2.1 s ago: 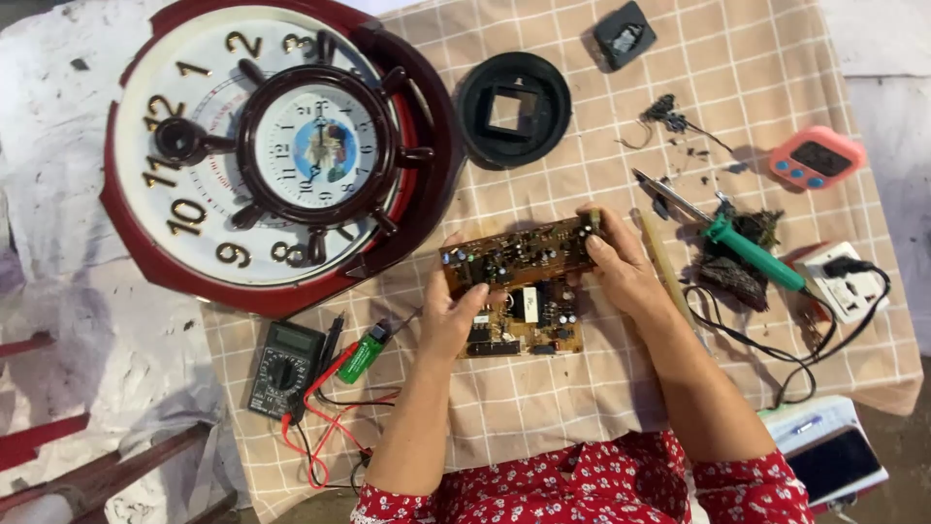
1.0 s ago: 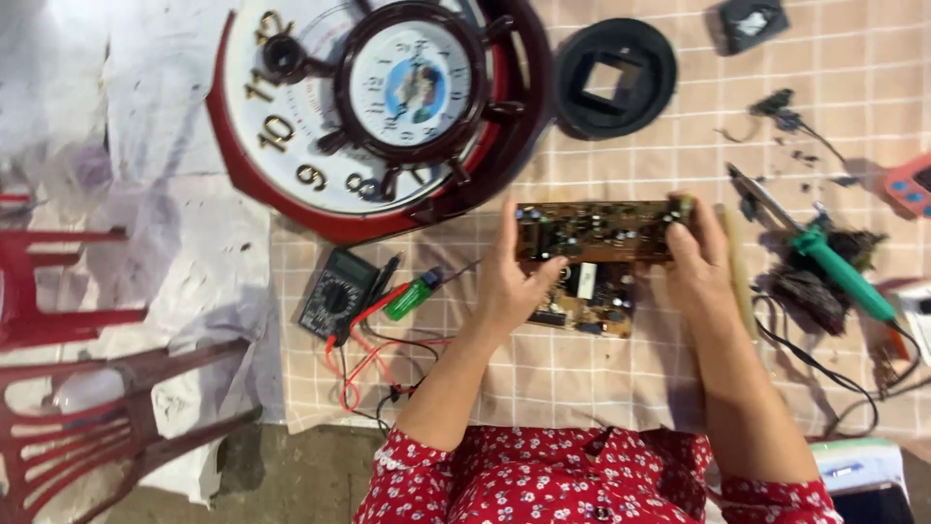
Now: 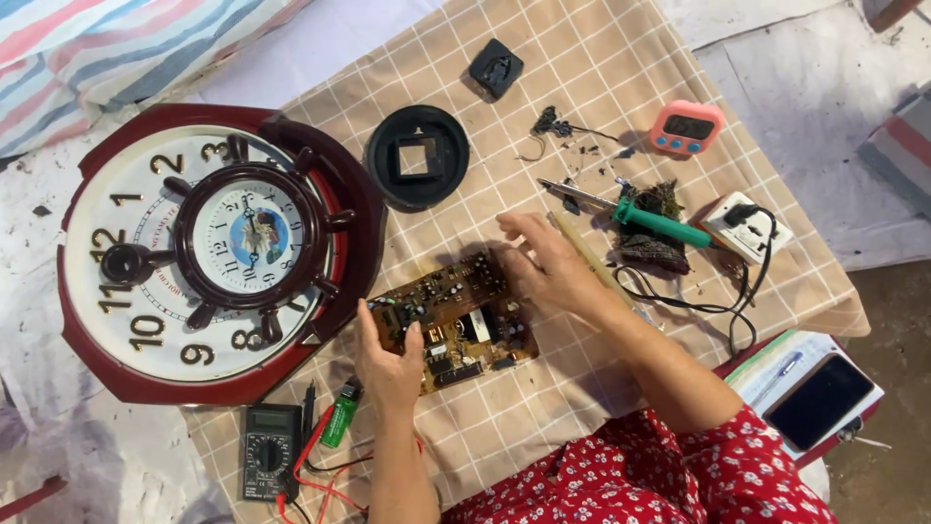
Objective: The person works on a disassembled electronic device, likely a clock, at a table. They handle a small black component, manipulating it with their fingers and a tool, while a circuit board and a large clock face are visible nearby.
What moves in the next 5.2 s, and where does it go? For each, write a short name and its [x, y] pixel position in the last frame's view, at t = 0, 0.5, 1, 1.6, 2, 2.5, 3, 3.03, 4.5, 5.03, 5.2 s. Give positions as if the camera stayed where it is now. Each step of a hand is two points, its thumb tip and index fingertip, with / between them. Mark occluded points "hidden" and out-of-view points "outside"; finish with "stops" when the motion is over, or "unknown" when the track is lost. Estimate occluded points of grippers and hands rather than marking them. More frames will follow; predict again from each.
square black clock movement case: [496, 68] [494, 68] [501, 128] [476, 350] [472, 356] [504, 353] [569, 317] [569, 314] [625, 292] [625, 298] [624, 301]
notched black plastic cover: hidden hidden hidden hidden hidden hidden [496, 348] [495, 348] [544, 300] [543, 299] [536, 298]
small black plate with white gears: hidden hidden hidden hidden hidden hidden [525, 342] [525, 342] [569, 301] [574, 298] [578, 297]
left hand: [416, 324]/[361, 299] [399, 329]/[356, 307] [378, 348]/[343, 332] [448, 352]/[466, 309] [449, 345]/[472, 318] [476, 339]/[507, 325] [482, 331]/[513, 309] [482, 332]/[513, 310] [547, 290]/[554, 266] [546, 294]/[547, 265] [539, 294]/[541, 264]
right hand: [506, 258]/[498, 223] [491, 101]/[494, 44] [488, 172]/[478, 168] [483, 339]/[459, 335] [486, 403]/[471, 345] [528, 389]/[507, 345] [589, 340]/[568, 279] [593, 337]/[570, 276] [652, 314]/[642, 264] [657, 315]/[645, 271] [663, 313]/[648, 273]

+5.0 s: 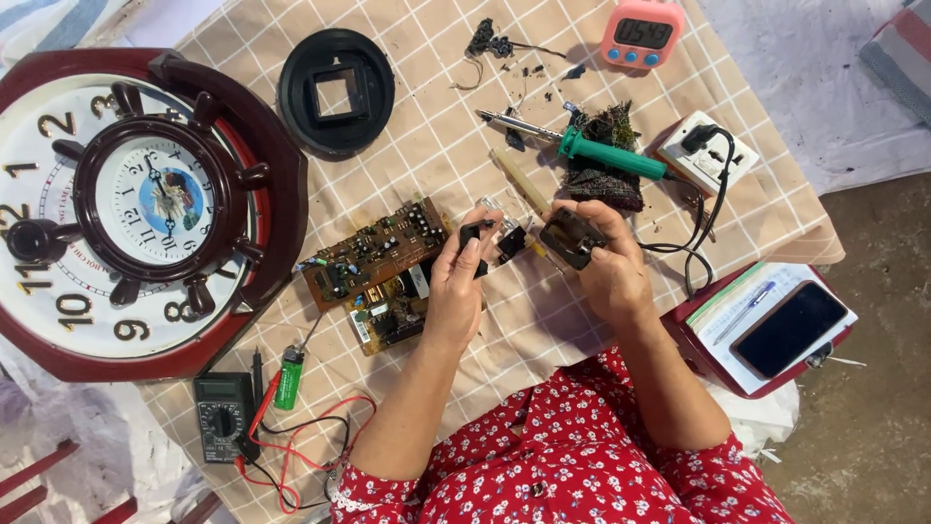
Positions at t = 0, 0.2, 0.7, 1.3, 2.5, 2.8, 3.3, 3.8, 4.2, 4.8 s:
square black clock movement case: [573, 237] [571, 241] [537, 265] [562, 256] [460, 288] [447, 298] [436, 300] [446, 301] [460, 295] [475, 293]
notched black plastic cover: [474, 246] [467, 245] [459, 242] [496, 178] [481, 199] stops
small black plate with white gears: [511, 243] [515, 242] [511, 245] [506, 249] [506, 249] [508, 253] [512, 260] [486, 277] [493, 277] [491, 298]
left hand: [473, 242]/[477, 208] [466, 241]/[471, 207] [459, 246]/[465, 215] [478, 187]/[489, 166] [452, 305]/[450, 279] [447, 306]/[442, 277] [431, 310]/[432, 283] [441, 313]/[438, 283] [453, 305]/[451, 278] [479, 309]/[475, 282]
right hand: [595, 256]/[583, 208] [601, 254]/[586, 210] [554, 271]/[528, 238] [587, 263]/[573, 233] [498, 297]/[485, 276] [502, 279]/[483, 257] [517, 265]/[498, 252] [483, 288]/[470, 244] [504, 294]/[488, 246] [503, 308]/[489, 265]

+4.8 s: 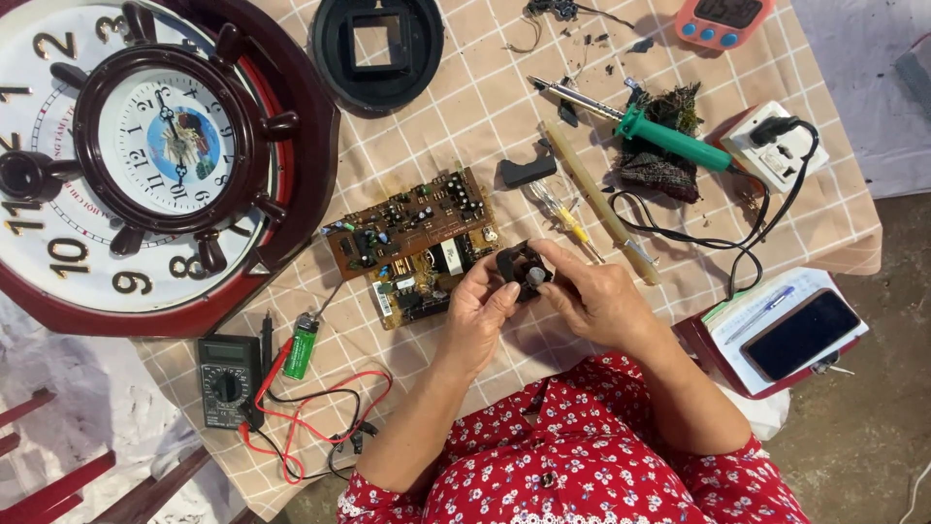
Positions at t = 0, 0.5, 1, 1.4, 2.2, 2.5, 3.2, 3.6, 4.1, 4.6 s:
small black plate with white gears: [537, 275] [535, 279] [538, 281] [557, 276] [551, 273] [555, 273] [549, 285] [547, 292] stops
left hand: [524, 286]/[522, 257] [520, 291]/[515, 258] [507, 287]/[507, 257] [507, 292]/[503, 256] [509, 289]/[500, 256] [500, 280]/[498, 254] [514, 296]/[499, 269] stops
right hand: [546, 287]/[537, 241] [548, 288]/[548, 275] [553, 282]/[543, 282] [564, 271]/[551, 281] [561, 268]/[549, 278] [568, 274]/[556, 285] [560, 288]/[552, 294] [557, 293]/[549, 300] [548, 288]/[542, 292] [549, 290]/[541, 292]

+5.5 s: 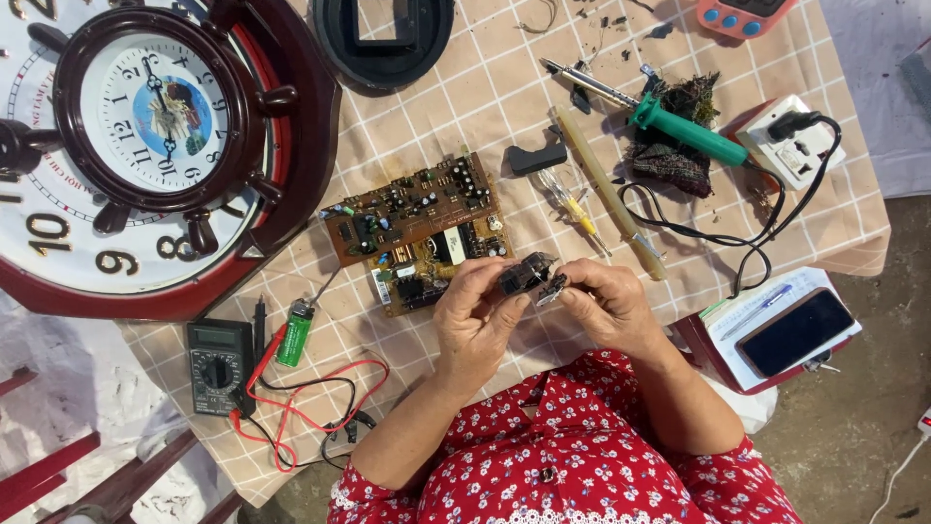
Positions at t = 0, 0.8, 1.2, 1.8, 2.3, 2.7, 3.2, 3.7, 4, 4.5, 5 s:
square black clock movement case: [527, 274] [525, 275] [528, 277] [531, 278] [550, 303] [514, 274] [530, 285] stops
small black plate with white gears: [551, 288] [552, 293] [550, 290] [550, 290] [561, 302] [572, 312] [552, 303] stops
left hand: [525, 294]/[508, 265] [524, 296]/[505, 266] [528, 298]/[509, 268] [530, 298]/[513, 269] [534, 329]/[541, 323] [516, 307]/[497, 273] [530, 311]/[511, 276] [528, 313]/[512, 278] [528, 313]/[513, 279] [539, 313]/[522, 282] [531, 312]/[514, 280]
right hand: [562, 286]/[553, 288] [559, 289]/[554, 290] [561, 288]/[554, 290] [559, 288]/[552, 287] [566, 305]/[558, 307] [576, 317]/[560, 311] [563, 304]/[560, 305] stops

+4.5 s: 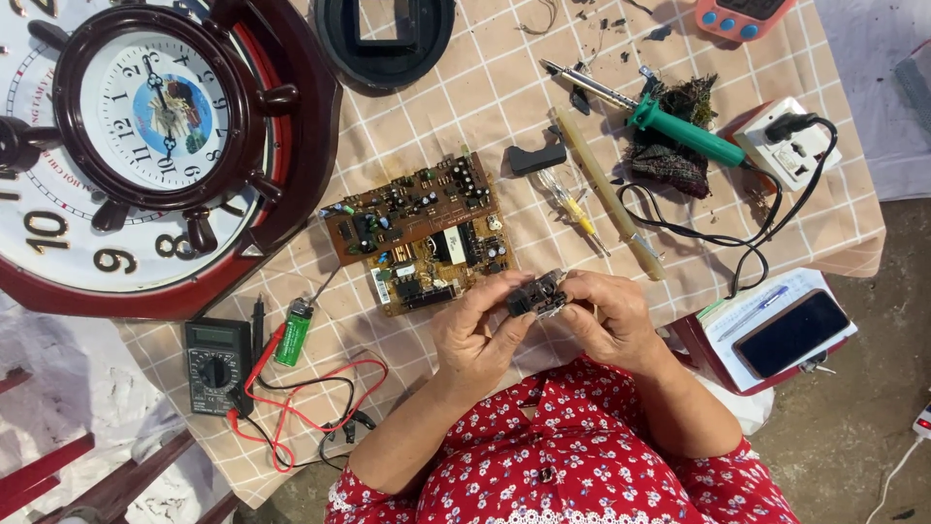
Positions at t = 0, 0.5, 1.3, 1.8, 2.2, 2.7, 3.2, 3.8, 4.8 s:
square black clock movement case: [534, 294] [530, 290] [530, 290] [531, 292] [538, 295] [532, 274] [522, 270] [516, 268] [499, 266]
small black plate with white gears: [553, 304] [553, 308] [556, 308] [555, 307] [552, 307] [548, 293] [536, 289] [525, 284] [498, 279]
left hand: [540, 312]/[523, 281] [531, 310]/[515, 279] [532, 312]/[515, 281] [537, 314]/[518, 284] [536, 314]/[527, 287] [520, 302]/[516, 271] [518, 292]/[514, 261] [516, 287]/[507, 258] [493, 282]/[490, 253]
right hand: [562, 304]/[558, 305] [562, 306]/[559, 309] [562, 304]/[556, 309] [560, 307]/[557, 308] [556, 300]/[554, 296] [564, 287]/[558, 284] [551, 287]/[553, 280] [538, 289]/[546, 283] [534, 295]/[526, 294]

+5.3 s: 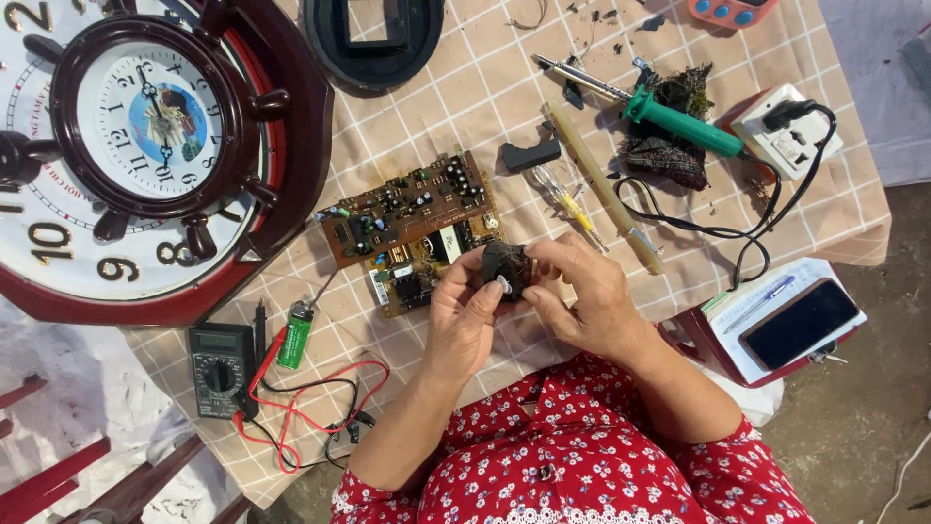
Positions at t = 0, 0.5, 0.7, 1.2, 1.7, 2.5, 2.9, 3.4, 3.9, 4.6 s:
square black clock movement case: [505, 268] [504, 262] [504, 264] [509, 269] [503, 267] [492, 274] [488, 275] [477, 284] [477, 289] [485, 284]
small black plate with white gears: [502, 284] [504, 279] [505, 282] [510, 295] [508, 286] [497, 287] [492, 291] [491, 296] stops
left hand: [504, 287]/[497, 251] [514, 288]/[502, 246] [514, 290]/[502, 247] [494, 279]/[504, 244] [524, 302]/[504, 249] [506, 297]/[490, 254] [496, 296]/[479, 252] [501, 307]/[478, 260] [475, 310]/[481, 263] [489, 302]/[475, 258]
right hand: [529, 288]/[526, 250] [522, 285]/[518, 245] [521, 290]/[522, 257] [530, 294]/[531, 275] [523, 280]/[525, 252] [516, 281]/[517, 251] [506, 303]/[506, 253] [497, 305]/[491, 276] [504, 313]/[490, 283] [504, 304]/[486, 289]

